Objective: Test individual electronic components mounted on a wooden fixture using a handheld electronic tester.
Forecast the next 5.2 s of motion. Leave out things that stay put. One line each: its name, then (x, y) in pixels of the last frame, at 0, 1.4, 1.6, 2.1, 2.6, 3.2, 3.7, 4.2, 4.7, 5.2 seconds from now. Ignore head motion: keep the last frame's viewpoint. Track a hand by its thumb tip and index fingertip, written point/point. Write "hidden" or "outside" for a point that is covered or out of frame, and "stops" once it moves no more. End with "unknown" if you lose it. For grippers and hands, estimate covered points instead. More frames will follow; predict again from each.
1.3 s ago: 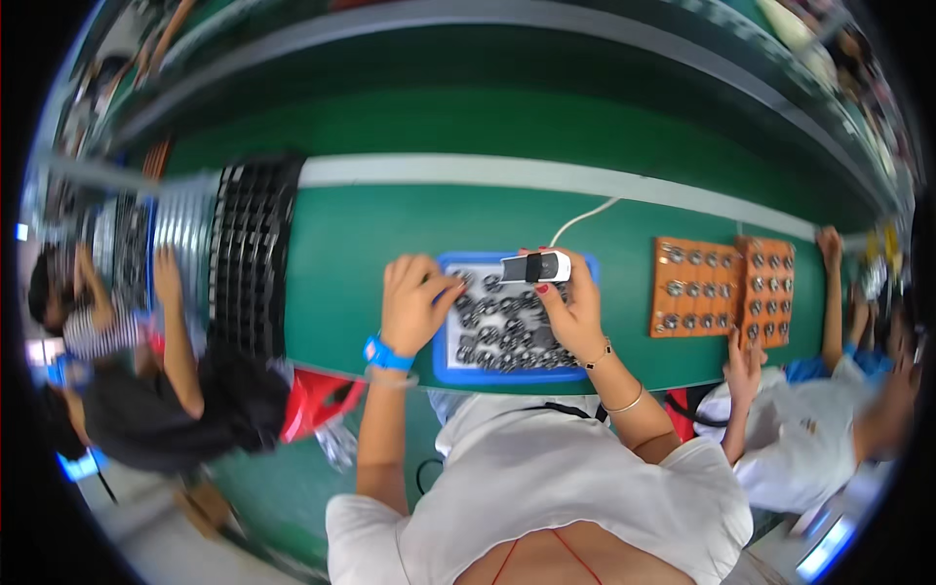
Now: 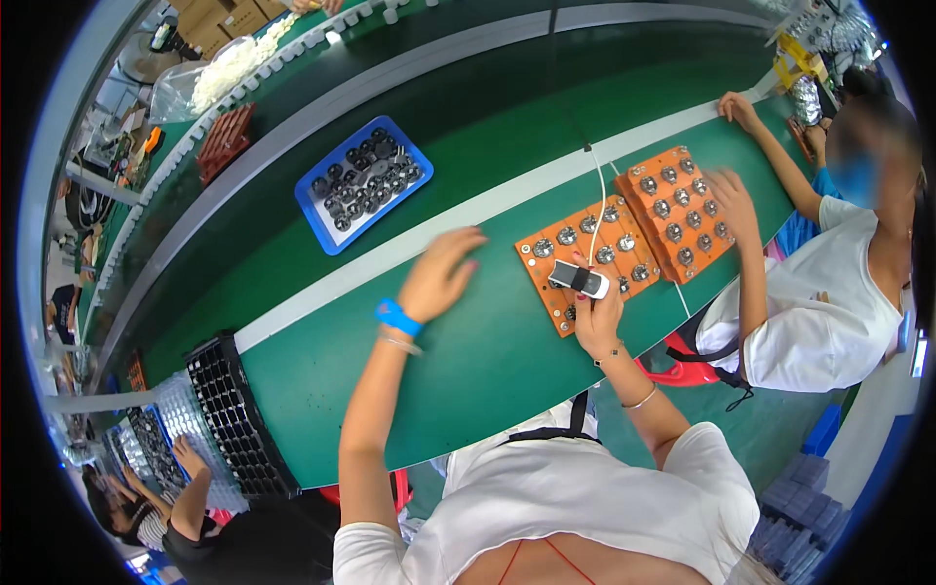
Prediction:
white handheld tester with cable: (579, 279) (483, 256) (438, 271) (484, 297) (435, 346) (449, 319) (441, 340) (464, 312) (485, 293) (491, 299)
orange wooden fixture board: (588, 263) (438, 352) (441, 370) stops
round electronic component: (543, 249) (393, 325) (394, 366) (390, 367) (395, 368) (386, 370) stops
round electronic component: (566, 235) (421, 319) (414, 349) (411, 351) (411, 351) (411, 351) (417, 354) hidden hidden hidden
round electronic component: (589, 224) (448, 315) (436, 333) (432, 336) (432, 336) (432, 336) (434, 335) (436, 335) (432, 337) hidden
round electronic component: (610, 214) (472, 312) (453, 317) stops
round electronic component: (626, 243) (483, 346) stops
round electronic component: hidden (434, 338) (434, 359) (451, 358) (452, 360) (453, 361) (453, 361) (453, 361) (453, 361) hidden
round electronic component: hidden (426, 354) (434, 378) (432, 380) (430, 381) (430, 381) (430, 381) hidden hidden hidden
round electronic component: hidden (400, 358) (413, 393) (412, 394) (412, 396) hidden hidden hidden hidden hidden
round electronic component: hidden (409, 391) (436, 418) stops
round electronic component: hidden (432, 388) (455, 406) stops
round electronic component: (639, 272) (484, 382) (495, 375) stops
left hand: (470, 266)/(481, 240) (403, 401)/(389, 384) (428, 432)/(412, 420) (461, 368)/(454, 362) (401, 380)/(385, 362) (410, 372)/(393, 353) (424, 367)/(406, 348) (439, 349)/(424, 329) (437, 349)/(422, 332) (462, 330)/(450, 311)
right hand: (574, 289)/(589, 271) (495, 263)/(490, 237) (448, 274)/(437, 254) (490, 305)/(485, 284) (447, 356)/(424, 336) (453, 330)/(442, 303) (445, 344)/(431, 325) (471, 317)/(459, 295) (488, 304)/(480, 278) (495, 306)/(484, 287)

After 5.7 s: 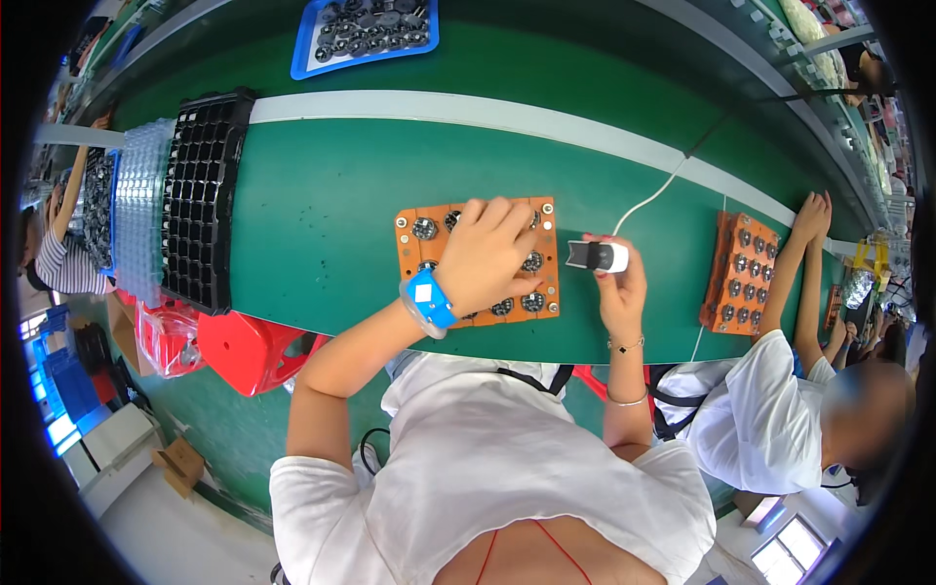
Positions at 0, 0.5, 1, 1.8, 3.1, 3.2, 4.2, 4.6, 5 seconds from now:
white handheld tester with cable: (597, 256) (574, 268) (558, 274) (555, 268) (478, 280) (511, 275) (513, 309) (514, 324) (551, 313)
left hand: (528, 275)/(528, 243) (533, 281)/(535, 256) (499, 287)/(509, 258) (463, 286)/(465, 256) (440, 291)/(436, 260) (434, 292)/(427, 259) (439, 321)/(436, 294) (476, 326)/(471, 304) (470, 321)/(471, 293)
right hand: (596, 264)/(602, 237) (566, 280)/(570, 254) (556, 282)/(560, 256) (550, 277)/(554, 248) (483, 288)/(479, 258) (506, 286)/(508, 256) (505, 318)/(510, 291) (515, 329)/(512, 303) (540, 323)/(547, 295)

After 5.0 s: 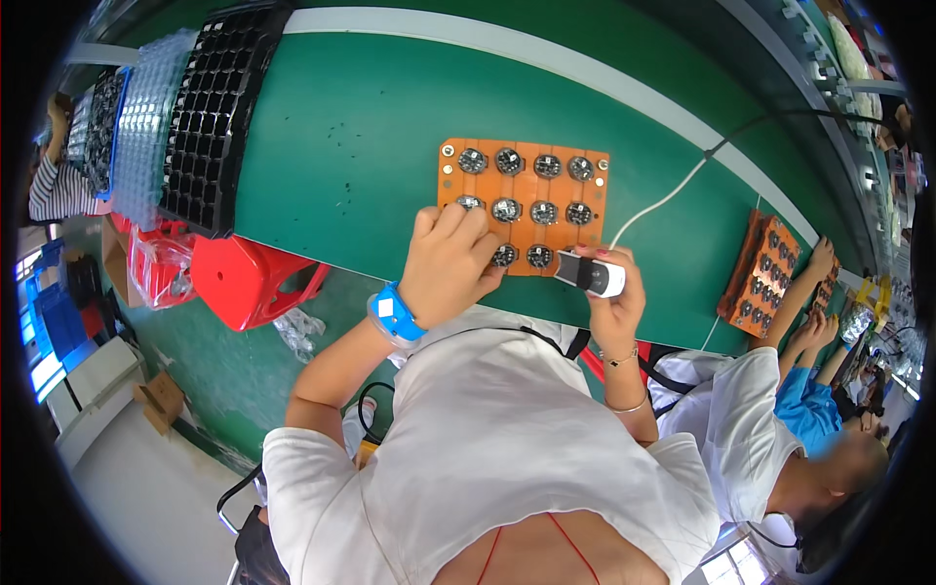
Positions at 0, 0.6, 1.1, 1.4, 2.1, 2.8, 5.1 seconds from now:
white handheld tester with cable: (591, 273) (596, 277) (614, 276) (633, 274) (745, 333) (742, 327) (698, 242)
orange wooden fixture board: (522, 209) (522, 209) (522, 209) (525, 208) (537, 163) (636, 3) outside
orange wooden fixture board: (763, 276) (763, 276) (763, 276) (763, 276) (763, 276) (762, 279) (576, 182)
round electronic component: (472, 161) (472, 161) (472, 161) (473, 160) (466, 114) hidden hidden
round electronic component: (509, 161) (509, 161) (509, 161) (508, 161) (501, 115) hidden hidden
round electronic component: (547, 165) (547, 165) (547, 165) (547, 166) (541, 120) hidden hidden
round electronic component: (581, 168) (581, 168) (581, 168) (581, 168) (576, 124) hidden hidden
round electronic component: (578, 214) (578, 214) (578, 214) (579, 213) (577, 165) hidden hidden
round electronic component: (543, 214) (543, 214) (543, 214) (544, 197) (545, 163) hidden hidden
round electronic component: (506, 211) (506, 211) (506, 211) (508, 195) (511, 162) hidden hidden
round electronic component: (468, 203) (468, 203) (468, 203) (467, 207) (458, 157) hidden hidden
round electronic component: hidden hidden (465, 252) (462, 250) (457, 202) hidden hidden
round electronic component: (503, 256) hidden hidden hidden (508, 205) hidden hidden
round electronic component: (538, 256) (550, 264) (545, 246) (541, 236) (535, 215) hidden hidden
round electronic component: hidden hidden (589, 266) (580, 261) (568, 207) hidden hidden
left hand: (501, 270)/(510, 239) (538, 277)/(545, 248) (577, 278)/(581, 256) (564, 273)/(569, 250) (496, 228)/(490, 153) (656, 80)/(676, 51) outside
right hand: (578, 282)/(590, 253) (585, 287)/(594, 260) (608, 285)/(618, 256) (633, 285)/(643, 256) (747, 349)/(752, 347) (742, 341)/(748, 333) (702, 251)/(711, 227)

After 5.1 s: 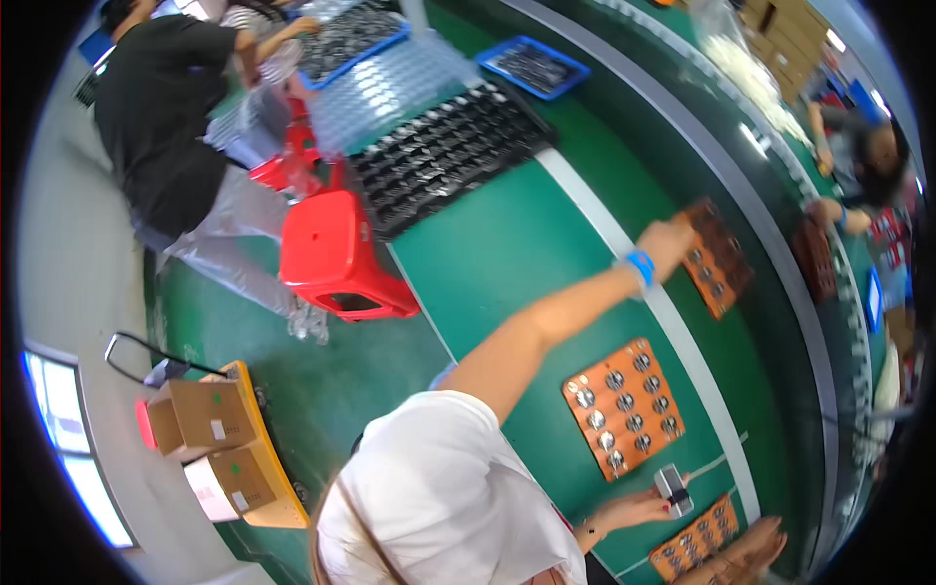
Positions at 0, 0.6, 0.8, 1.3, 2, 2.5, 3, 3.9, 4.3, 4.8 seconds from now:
white handheld tester with cable: (673, 490) (676, 451) (667, 454) (634, 427) (672, 432) (649, 427) (644, 428) (653, 440) (653, 438) (656, 449)
orange wooden fixture board: (712, 257) (700, 236) stops
orange wooden fixture board: (623, 408) (621, 412) (605, 420) stops
round electronic component: hidden (630, 365) (608, 371) (623, 405) hidden hidden hidden hidden hidden (603, 370)
round electronic component: hidden (641, 385) (623, 390) hidden hidden (630, 401) (632, 406) hidden hidden hidden
round electronic component: hidden (653, 403) (640, 408) hidden hidden hidden hidden hidden (640, 419) (639, 416)
round electronic component: hidden (601, 385) (582, 394) hidden hidden hidden hidden hidden hidden hidden
round electronic component: hidden (587, 405) (567, 415) stops
left hand: (680, 250)/(680, 236) (615, 376)/(637, 362) (596, 383)/(617, 367) (614, 420)/(637, 397) (625, 405)/(643, 393) (620, 416)/(647, 392) (618, 416)/(650, 390) (626, 415)/(655, 404) (629, 425)/(660, 410) (641, 438)/(670, 426)
right hand: (673, 495)/(688, 485) (680, 467)/(692, 450) (672, 469)/(682, 448) (624, 428)/(644, 413) (654, 438)/(674, 420) (641, 432)/(659, 419) (634, 432)/(653, 416) (644, 444)/(664, 431) (645, 444)/(665, 431) (650, 453)/(667, 442)

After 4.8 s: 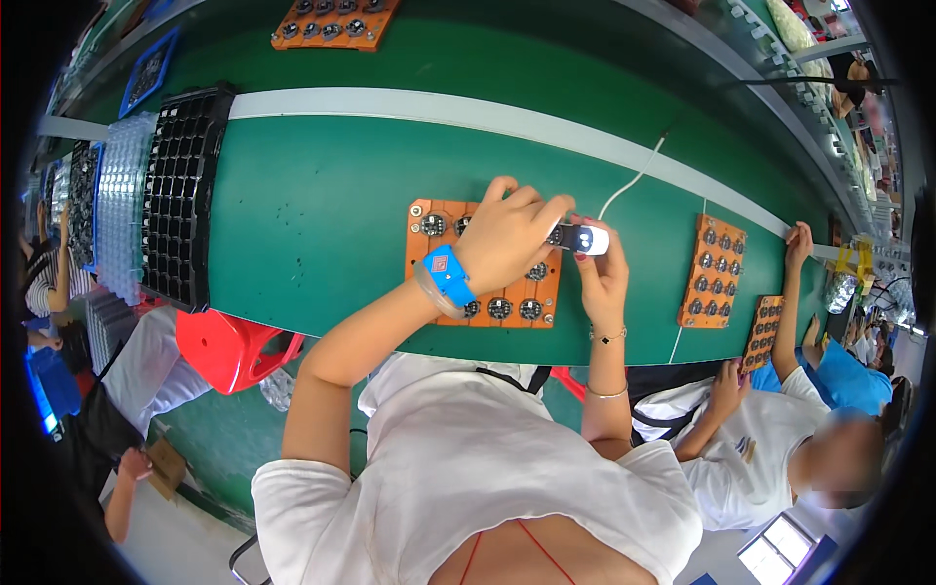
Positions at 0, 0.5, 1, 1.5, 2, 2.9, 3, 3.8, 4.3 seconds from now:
white handheld tester with cable: (579, 238) (611, 266) (571, 282) (564, 286) (575, 284) (545, 279) (521, 285) (513, 311) (478, 323)
round electronic component: (434, 303) (434, 303) (434, 303) (434, 303) (434, 303) (434, 303) (434, 303) (432, 305) (447, 316)
left hand: (548, 244)/(565, 210) (539, 263)/(553, 233) (541, 288)/(550, 264) (508, 284)/(520, 255) (504, 289)/(512, 258) (459, 283)/(458, 254) (440, 279)/(439, 253) (440, 316)/(428, 294) (450, 332)/(439, 311)
right hand: (576, 248)/(584, 221) (605, 274)/(613, 248) (564, 293)/(572, 265) (555, 297)/(565, 266) (562, 295)/(575, 263) (533, 291)/(544, 257) (516, 297)/(519, 262) (508, 322)/(512, 289) (479, 336)/(477, 303)

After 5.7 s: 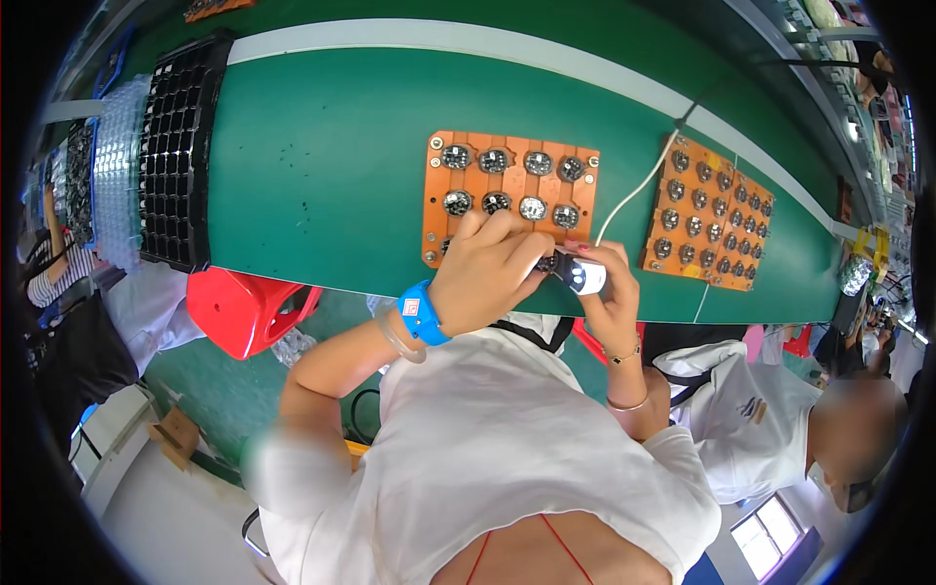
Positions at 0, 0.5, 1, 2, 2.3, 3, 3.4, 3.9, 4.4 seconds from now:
white handheld tester with cable: (579, 272) (619, 267) (604, 274) (718, 261) (714, 263) (721, 239) (600, 159) (562, 170) (492, 184)
orange wooden fixture board: (510, 203) (510, 203) (510, 203) (546, 42) outside outside stops
orange wooden fixture board with yellow marks: (687, 208) (687, 208) (687, 208) (682, 212) (682, 214) (646, 209) (505, 224) (493, 226) (493, 226)
round electronic component: (456, 156) (456, 156) (456, 156) outside outside outside outside hidden hidden
round electronic component: (493, 161) (493, 161) (493, 161) (531, 5) outside outside outside hidden hidden
round electronic component: (538, 164) (538, 164) (538, 164) (571, 7) outside outside outside hidden hidden
round electronic component: (570, 168) (570, 168) (570, 168) (603, 17) outside outside outside hidden hidden
round electronic component: (565, 215) (565, 215) (565, 215) (594, 52) outside outside outside hidden hidden
round electronic component: (532, 208) (532, 208) (532, 208) (565, 41) outside outside outside hidden hidden
round electronic component: (496, 203) (496, 203) (496, 203) (532, 34) (535, 7) outside outside hidden hidden
round electronic component: (546, 263) hidden hidden (557, 82) outside outside outside hidden hidden
round electronic component: hidden hidden (574, 263) (588, 89) (617, 10) (596, 0) (596, 0) hidden hidden
left hand: (538, 273)/(543, 253) (549, 273)/(561, 247) (564, 275)/(573, 256) (524, 102)/(517, 27) (577, 21)/outside (576, 197)/(593, 183) (452, 240)/(456, 224) (446, 200)/(443, 173) (464, 201)/(453, 151)
right hand: (570, 282)/(577, 249) (612, 277)/(623, 248) (604, 284)/(617, 252) (714, 269)/(729, 265) (713, 274)/(727, 267) (721, 247)/(728, 235) (611, 172)/(609, 145) (557, 184)/(564, 152) (502, 200)/(490, 161)

